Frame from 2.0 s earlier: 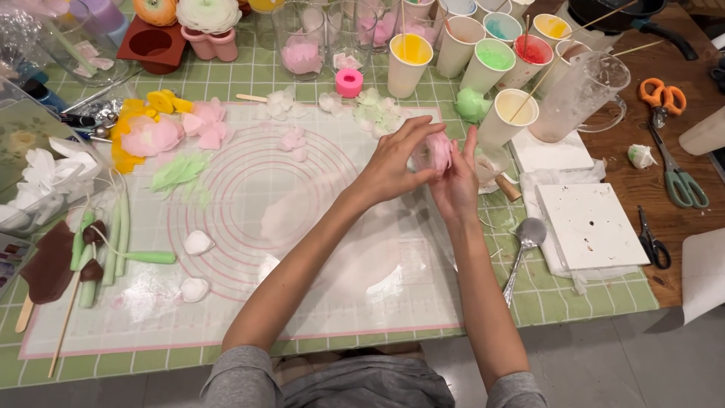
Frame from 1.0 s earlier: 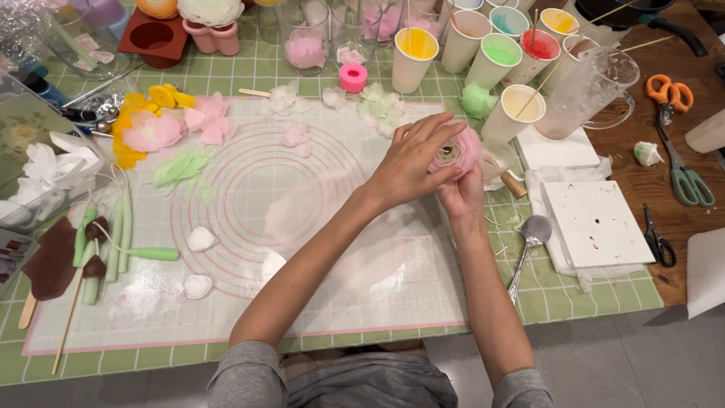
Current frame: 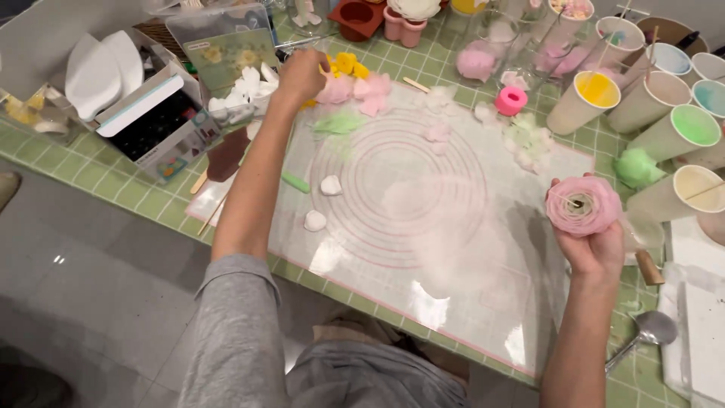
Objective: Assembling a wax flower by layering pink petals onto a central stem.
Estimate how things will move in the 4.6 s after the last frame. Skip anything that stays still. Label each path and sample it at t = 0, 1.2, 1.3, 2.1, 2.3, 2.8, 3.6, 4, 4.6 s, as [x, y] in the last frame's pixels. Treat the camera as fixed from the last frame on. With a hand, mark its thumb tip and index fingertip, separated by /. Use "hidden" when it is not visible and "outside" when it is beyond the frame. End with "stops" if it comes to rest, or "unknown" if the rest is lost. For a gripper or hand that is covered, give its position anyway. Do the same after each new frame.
pink wax flower: [582, 205] [622, 212] [610, 212] [550, 193] [555, 190] [552, 209] [573, 210] stops
thin pink wax petal: [330, 84] [549, 100] [610, 118] [647, 162] [654, 170] [674, 195] hidden hidden hidden
left hand: [316, 76]/[323, 68] [543, 91]/[554, 76] [604, 110]/[630, 91] [652, 212]/[660, 215] [644, 215]/[658, 215] [675, 186]/[678, 181] [616, 185]/[619, 189] [593, 190]/[607, 197] [596, 190]/[606, 196]
right hand: [601, 195]/[590, 178] [652, 201]/[628, 175] [646, 199]/[622, 174] [582, 189]/[565, 171] [580, 192]/[564, 172] [584, 191]/[570, 173] [599, 194]/[577, 182] stops

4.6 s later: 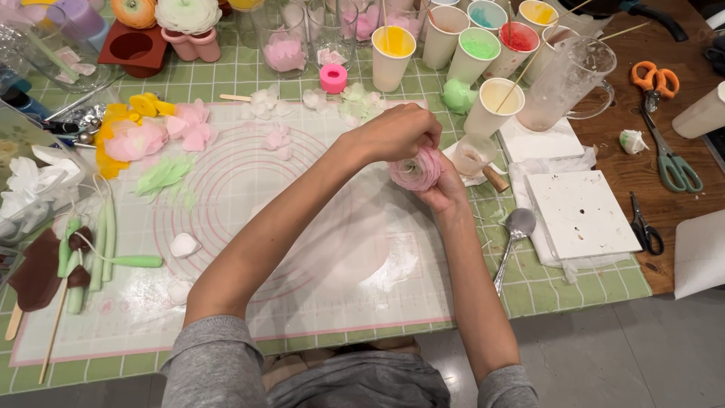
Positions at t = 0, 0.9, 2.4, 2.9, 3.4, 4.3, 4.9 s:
pink wax flower: [416, 168] [424, 157] [424, 160] [423, 152] [440, 147] [441, 142] [438, 151]
left hand: [419, 144]/[429, 145] [423, 129]/[432, 127] [427, 146]/[424, 141] [427, 124]/[427, 118] [428, 166]/[441, 103] [423, 126]/[425, 101] [422, 127]/[425, 109]
right hand: [428, 142]/[413, 139] [450, 134]/[445, 112] [455, 134]/[475, 110] [449, 137]/[470, 115] [461, 133]/[439, 119] [458, 131]/[432, 115] [455, 133]/[432, 117]

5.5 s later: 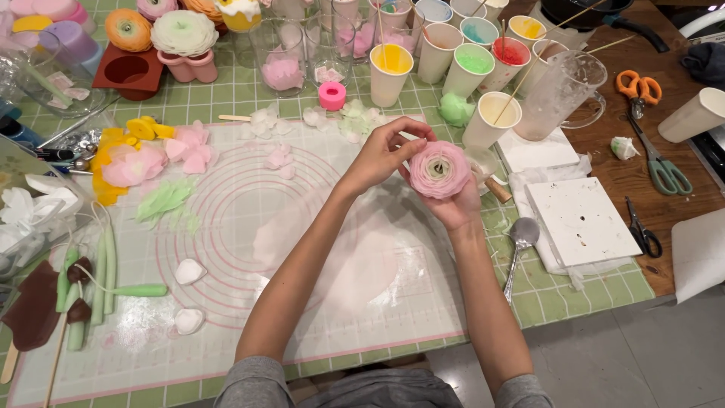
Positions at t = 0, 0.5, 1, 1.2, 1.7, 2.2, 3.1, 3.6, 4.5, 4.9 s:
pink wax flower: [439, 170] [426, 179] [424, 182] [414, 192] [410, 193] [407, 172] [416, 173] [416, 176] [407, 180] [402, 186]
thin pink wax petal: hidden hidden hidden hidden hidden hidden hidden [130, 171] [251, 118] [490, 132]
left hand: [424, 143]/[429, 136] [426, 153]/[432, 140] [423, 150]/[431, 144] [423, 169]/[432, 155] [416, 168]/[424, 157] [161, 122]/[157, 108] [114, 172]/[112, 165] [128, 193]/[125, 185] [238, 113]/[242, 96] [485, 108]/[501, 102]
right hand: [455, 151]/[433, 140] [440, 156]/[417, 149] [437, 157]/[410, 152] [422, 163]/[395, 159] [415, 169]/[390, 172] [415, 161]/[389, 156] [423, 158]/[402, 154] [422, 161]/[400, 156] [425, 158]/[406, 144] [418, 164]/[393, 160]

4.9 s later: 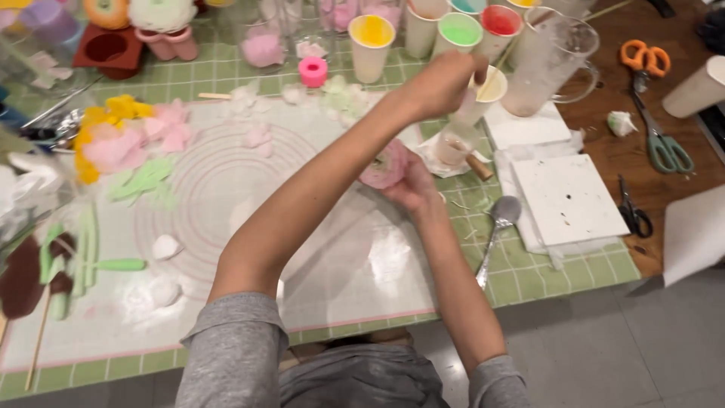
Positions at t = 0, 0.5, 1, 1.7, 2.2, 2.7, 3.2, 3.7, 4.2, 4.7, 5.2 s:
pink wax flower: [383, 164] [372, 149] [374, 150] [388, 157] [392, 162] [390, 160] [387, 162] [387, 161] [387, 162] [388, 153] [384, 156]
thin pink wax petal: [470, 107] hidden hidden [452, 99] [407, 132] hidden hidden hidden hidden hidden hidden
left hand: [465, 82]/[481, 74] [461, 137]/[468, 125] [454, 126]/[462, 122] [448, 91]/[448, 88] [396, 128]/[401, 126] [389, 137]/[403, 137] [384, 133]/[398, 133] [383, 134]/[396, 134] [383, 135]/[395, 135] [369, 141]/[380, 140] [370, 143]/[387, 145]
right hand: [398, 142]/[374, 138] [401, 135]/[373, 130] [403, 135]/[371, 134] [408, 133]/[387, 119] [410, 129]/[381, 126] [413, 128]/[382, 123] [406, 133]/[378, 130] [404, 134]/[377, 132] [402, 135]/[378, 131] [404, 134]/[436, 93] [400, 139]/[432, 94]

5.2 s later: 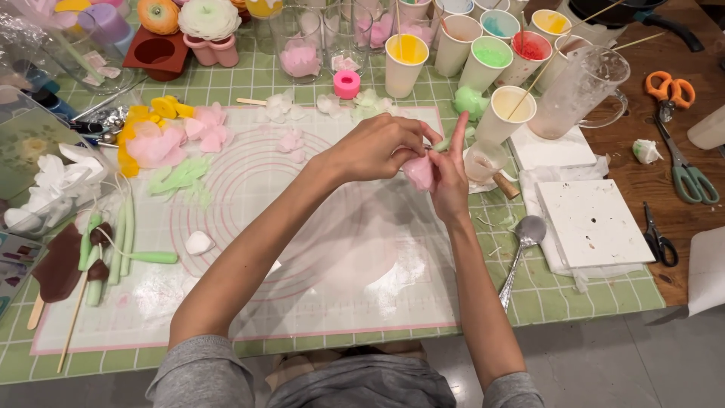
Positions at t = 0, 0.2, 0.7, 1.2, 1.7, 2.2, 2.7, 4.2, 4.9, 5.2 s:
pink wax flower: [418, 169] [418, 169] [415, 168] [420, 169] [422, 169] [420, 166] [443, 149] [428, 152] [424, 161] [419, 166]
left hand: [408, 155]/[424, 158] [406, 155]/[423, 158] [403, 154]/[418, 156] [405, 155]/[418, 158] [422, 148]/[432, 143] [427, 130]/[428, 132] [438, 183]/[443, 110] [401, 166]/[409, 119] [407, 133]/[415, 140] [412, 141]/[418, 141]
right hand: [434, 153]/[466, 112] [436, 151]/[465, 111] [432, 155]/[461, 112] [438, 150]/[461, 109] [438, 149]/[464, 109] [449, 139]/[446, 116] [460, 140]/[439, 127] [448, 136]/[420, 121] [439, 141]/[409, 125] [436, 143]/[406, 132]

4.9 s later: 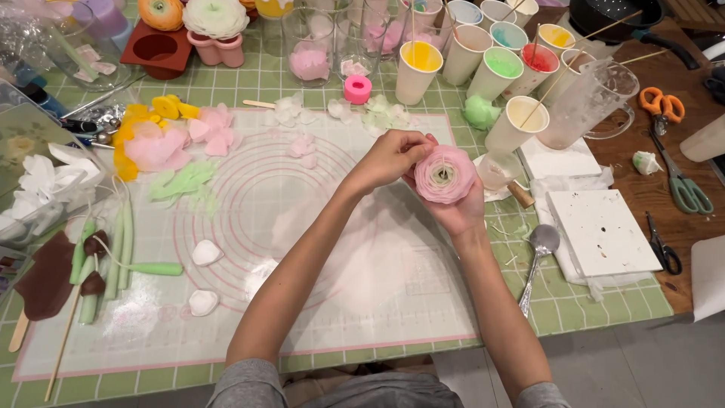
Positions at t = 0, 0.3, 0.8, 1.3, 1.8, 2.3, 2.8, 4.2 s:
left hand: [429, 147]/[435, 153] [439, 155]/[442, 155] [439, 156]/[436, 161] [428, 139]/[430, 145] [429, 154]/[429, 158] [422, 146]/[427, 154] [425, 164]/[432, 152] [160, 113]/[160, 102]
right hand: [459, 155]/[429, 138] [456, 157]/[426, 145] [453, 157]/[420, 146] [451, 158]/[420, 150] [457, 153]/[426, 143] [461, 153]/[432, 143] [464, 150]/[428, 142] [452, 165]/[425, 151]

